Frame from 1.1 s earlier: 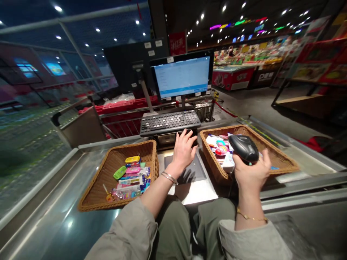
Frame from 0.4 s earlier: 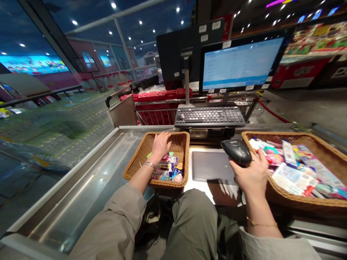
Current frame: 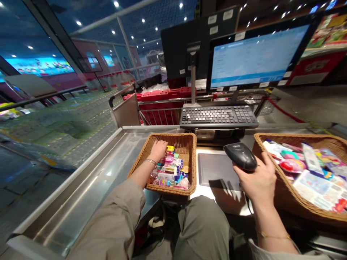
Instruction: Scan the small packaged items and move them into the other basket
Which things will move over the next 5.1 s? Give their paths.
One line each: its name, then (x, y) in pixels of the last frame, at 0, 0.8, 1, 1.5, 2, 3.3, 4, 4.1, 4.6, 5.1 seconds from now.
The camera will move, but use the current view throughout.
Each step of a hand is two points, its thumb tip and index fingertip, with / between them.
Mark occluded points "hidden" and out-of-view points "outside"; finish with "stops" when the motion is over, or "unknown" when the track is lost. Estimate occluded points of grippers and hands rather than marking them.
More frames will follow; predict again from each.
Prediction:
black handheld barcode scanner: (241, 156) (238, 156) (238, 156) (233, 156) (235, 157) (233, 159) (235, 158) (237, 159) (253, 159) (294, 163)
yellow plastic pack: (170, 149) (171, 151) (170, 146) (197, 136) (215, 137) (213, 138) (213, 138) (213, 138) (222, 140) (242, 137)
left hand: (166, 150)/(168, 145) (166, 153)/(166, 152) (167, 148)/(167, 146) (188, 140)/(191, 134) (207, 140)/(210, 136) (206, 142)/(209, 137) (205, 142)/(209, 138) (205, 143)/(209, 138) (212, 143)/(216, 138) (233, 141)/(236, 135)

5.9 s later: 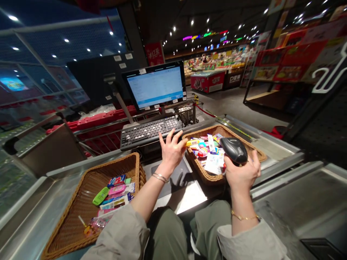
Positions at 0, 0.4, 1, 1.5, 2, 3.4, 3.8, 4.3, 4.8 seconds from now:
black handheld barcode scanner: (234, 150) (240, 150) (229, 150) (201, 152) (177, 158) (161, 163) (164, 163) (165, 162) (168, 162)
yellow plastic pack: (191, 142) (211, 142) (224, 147) (237, 151) stops
blue and red packet: (117, 181) (117, 181) (117, 181) (117, 181) (117, 181) (121, 181) (121, 183) (124, 169) (138, 157)
left hand: (186, 145)/(188, 141) (202, 148)/(208, 134) (191, 153)/(189, 139) unknown
right hand: (224, 156)/(236, 151) (229, 155)/(241, 152) (220, 156)/(231, 152) (195, 159)/(204, 152) (172, 166)/(180, 155) (158, 171)/(163, 163) (160, 171)/(165, 163) (162, 171)/(167, 163) (166, 170)/(170, 161)

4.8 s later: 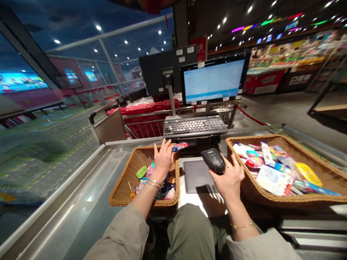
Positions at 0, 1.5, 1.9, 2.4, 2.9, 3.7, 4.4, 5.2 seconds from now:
black handheld barcode scanner: (214, 160) (213, 161) (216, 160) (244, 159) (276, 161) (324, 172) (292, 163) (216, 159)
blue and red packet: (180, 147) (197, 144) (199, 143) (213, 140) (234, 142) (271, 151) (281, 156) (293, 162)
left hand: (172, 152)/(174, 146) (189, 149)/(192, 143) (191, 148)/(194, 142) (205, 145)/(208, 140) (226, 144)/(230, 140) (264, 152)/(267, 138) (224, 154)/(223, 140) (160, 164)/(159, 155)
right hand: (211, 167)/(215, 160) (212, 168)/(214, 159) (216, 168)/(219, 157) (239, 166)/(252, 154) (265, 166)/(285, 157) (306, 172)/(324, 174) (278, 166)/(295, 164) (211, 165)/(219, 156)

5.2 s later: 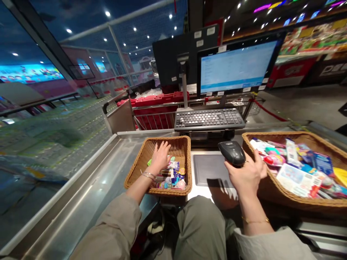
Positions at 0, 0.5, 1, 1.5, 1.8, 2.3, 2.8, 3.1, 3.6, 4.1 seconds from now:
black handheld barcode scanner: (232, 153) (227, 152) (227, 153) (228, 153) (228, 153) (228, 154) (223, 155) (223, 155) (220, 157) (220, 157)
pink plastic pack: (165, 161) (165, 161) (164, 159) (163, 157) (163, 156) (175, 145) (194, 141) (199, 140) stops
left hand: (170, 155)/(170, 146) (165, 161)/(164, 159) (169, 163)/(169, 161) (166, 164)/(168, 164) (165, 158)/(165, 156) (170, 147)/(173, 143) (187, 144)/(190, 137) (192, 144)/(194, 138) stops
right hand: (227, 159)/(236, 150) (221, 158)/(229, 151) (222, 158)/(230, 151) (223, 159)/(229, 153) (224, 159)/(230, 153) (224, 161)/(231, 152) (222, 163)/(224, 160) (221, 164)/(223, 162) (220, 165)/(221, 159) (220, 166)/(221, 159)

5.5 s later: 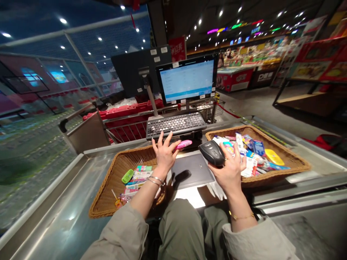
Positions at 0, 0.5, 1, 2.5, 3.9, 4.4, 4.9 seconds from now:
black handheld barcode scanner: (212, 153) (250, 151) (280, 155) (196, 155) (192, 156) stops
pink plastic pack: (184, 144) (206, 143) (235, 135) (245, 147) stops
long white and yellow pencil pack: hidden hidden hidden hidden (136, 175) (135, 182) (137, 186)
left hand: (179, 148)/(180, 141) (202, 145)/(206, 138) (225, 144)/(233, 133) (144, 166)/(142, 154) (140, 166)/(140, 157) (135, 181)/(139, 171) (128, 188)/(134, 179)
right hand: (209, 160)/(216, 147) (241, 156)/(256, 146) (264, 157)/(279, 156) (193, 162)/(199, 153) (189, 164)/(193, 158) stops

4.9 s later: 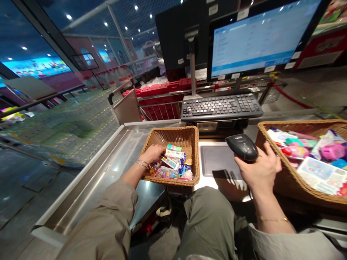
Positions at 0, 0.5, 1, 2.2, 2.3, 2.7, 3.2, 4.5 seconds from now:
black handheld barcode scanner: (242, 147) (244, 148) (242, 147) (235, 149) (235, 150) (235, 150) (239, 150) outside
long white and yellow pencil pack: (170, 162) (173, 160) (179, 139) (215, 130) (217, 130) (218, 130) (223, 129) (290, 133)
left hand: (160, 161)/(165, 155) (166, 161)/(168, 152) (170, 144)/(170, 135) (206, 136)/(205, 127) (207, 136)/(206, 127) (209, 136)/(207, 126) (212, 135)/(211, 125) (266, 135)/(272, 122)
right hand: (236, 154)/(243, 148) (238, 154)/(244, 148) (237, 154)/(243, 150) (237, 158)/(238, 157) (237, 158)/(238, 157) (237, 158)/(239, 157) (240, 159)/(242, 158) outside

